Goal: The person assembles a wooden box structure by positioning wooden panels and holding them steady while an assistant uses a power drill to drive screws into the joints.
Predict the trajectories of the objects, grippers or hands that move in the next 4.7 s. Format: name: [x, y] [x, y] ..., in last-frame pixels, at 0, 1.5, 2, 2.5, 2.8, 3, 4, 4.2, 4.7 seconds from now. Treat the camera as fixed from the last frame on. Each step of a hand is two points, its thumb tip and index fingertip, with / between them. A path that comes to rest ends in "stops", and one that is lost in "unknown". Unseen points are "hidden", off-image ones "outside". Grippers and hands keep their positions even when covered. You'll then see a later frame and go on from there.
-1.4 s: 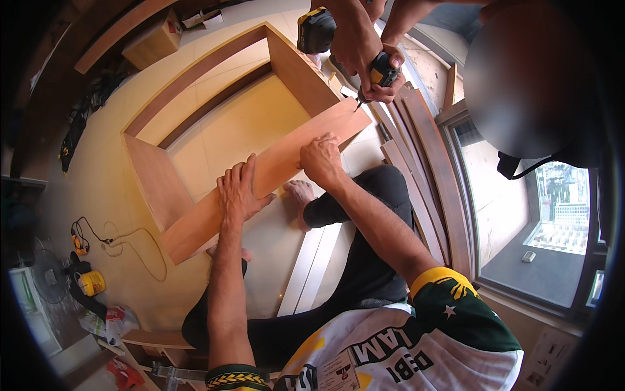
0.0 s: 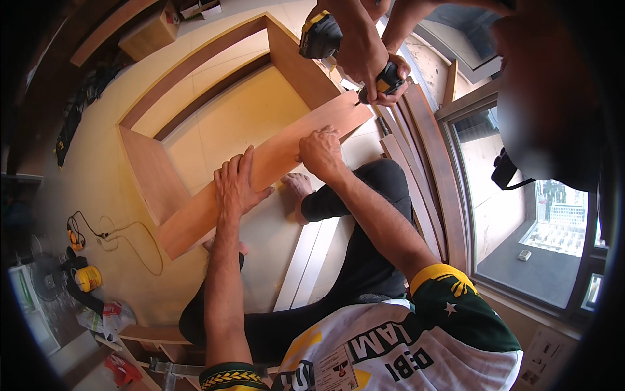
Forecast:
left hand: [268, 191]/[250, 147] [196, 243]/[186, 242] [194, 240]/[185, 239] [187, 245]/[184, 240] [170, 243]/[175, 242] [164, 245]/[168, 246] [151, 254]/[152, 250] [154, 255]/[156, 251] [177, 246]/[177, 242]
right hand: [298, 158]/[315, 143] [281, 156]/[273, 135] [212, 233]/[183, 200] [198, 225]/[191, 195] [199, 228]/[184, 196] [217, 216]/[202, 179] [244, 175]/[224, 166] [239, 202]/[217, 174] [213, 225]/[198, 189]

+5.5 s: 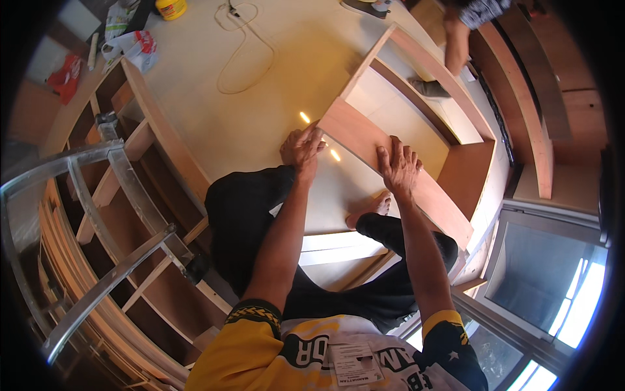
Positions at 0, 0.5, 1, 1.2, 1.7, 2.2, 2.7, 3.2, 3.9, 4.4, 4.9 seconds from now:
left hand: [319, 132]/[317, 125] [308, 126]/[310, 121] [304, 126]/[307, 126] [311, 127]/[314, 128] [314, 127]/[317, 120] [312, 126]/[312, 116] [315, 127]/[316, 119] [324, 132]/[311, 131] [365, 141]/[364, 138] stops
right hand: [382, 149]/[395, 138] [357, 168]/[381, 133] [362, 161]/[392, 132] [369, 154]/[392, 134] [363, 164]/[393, 134] stops

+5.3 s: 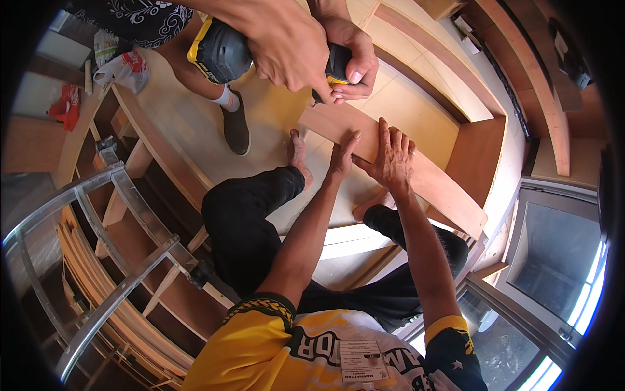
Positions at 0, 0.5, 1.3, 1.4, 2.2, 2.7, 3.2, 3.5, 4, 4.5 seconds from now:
left hand: [354, 134]/[358, 131] [354, 135]/[358, 131] [355, 133]/[360, 133] [355, 134]/[360, 133] [353, 135]/[359, 132] [352, 130]/[353, 128] [344, 153]/[338, 164] [366, 177]/[363, 162] [407, 197]/[442, 173] [415, 200]/[449, 178]

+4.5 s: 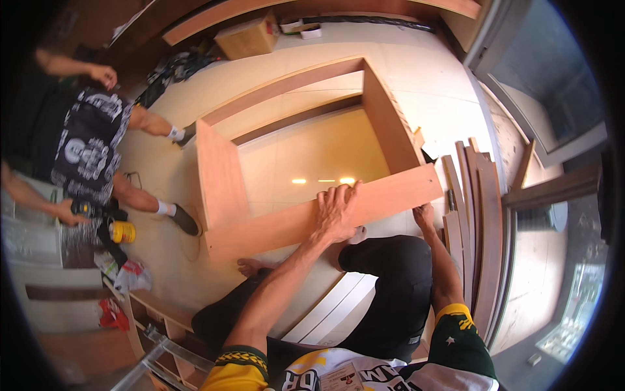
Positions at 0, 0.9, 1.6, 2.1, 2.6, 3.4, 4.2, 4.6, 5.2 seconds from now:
wooden box frame: [311, 161] [293, 144] [266, 122] [302, 96] [296, 90] [181, 227] [228, 183] [245, 176] [256, 174]
left hand: [349, 228]/[356, 182] [320, 206]/[327, 151] [290, 227]/[247, 168] [323, 197]/[273, 153] [342, 205]/[286, 172] [182, 272]/[168, 279] [229, 261]/[219, 265] [237, 261]/[236, 263] [246, 257]/[249, 273]
right hand: [409, 202]/[410, 199] [409, 192]/[411, 197] [438, 106]/[440, 88] [464, 84]/[458, 53] [460, 62]/[429, 27] [155, 242]/[142, 251] [293, 140]/[278, 105] [359, 130]/[375, 120] [378, 121]/[390, 121]

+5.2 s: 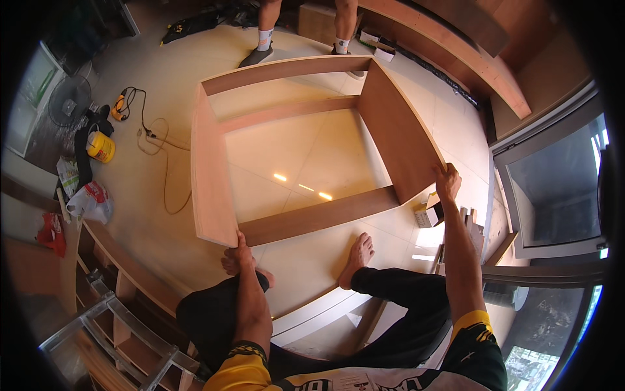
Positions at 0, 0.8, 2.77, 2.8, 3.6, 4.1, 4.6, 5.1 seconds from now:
long plywood plank: hidden hidden [455, 222] [441, 228] [327, 190] [318, 186] [327, 187] [331, 190]
left hand: [239, 232]/[231, 249] [199, 207]/[201, 196] [463, 248]/[519, 259] [438, 240]/[500, 242] [268, 222]/[270, 176] [192, 203]/[192, 203] [188, 205]/[186, 201] [188, 227]/[185, 200]
right hand: [434, 164]/[440, 168] [423, 263]/[433, 243] [481, 289]/[470, 258] [472, 281]/[460, 258] [353, 188]/[358, 163] [438, 184]/[436, 181] [435, 189]/[434, 184] [436, 198]/[439, 179]

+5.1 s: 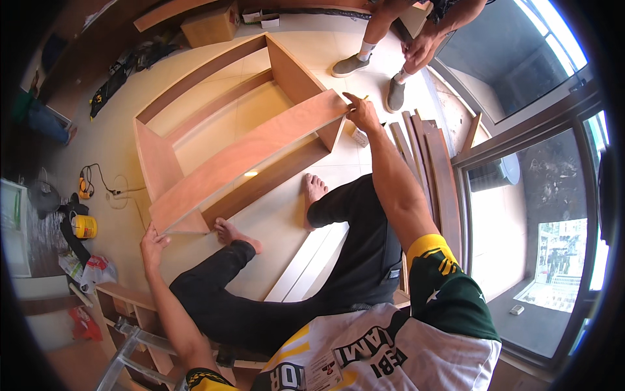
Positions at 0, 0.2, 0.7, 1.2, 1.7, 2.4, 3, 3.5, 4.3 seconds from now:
left hand: [164, 236]/[154, 217] [168, 235]/[156, 212] [167, 232]/[156, 214] [169, 229]/[158, 213] [165, 234]/[153, 215] [168, 233]/[154, 214] [208, 159]/[198, 154] [209, 159]/[202, 173] [209, 159]/[202, 174]
right hand: [351, 113]/[344, 96] [352, 109]/[341, 96] [355, 110]/[342, 94] [357, 111]/[346, 97] [349, 117]/[350, 109] [352, 118]/[351, 107] [256, 128]/[270, 123] [260, 125]/[277, 132] [259, 125]/[277, 132]

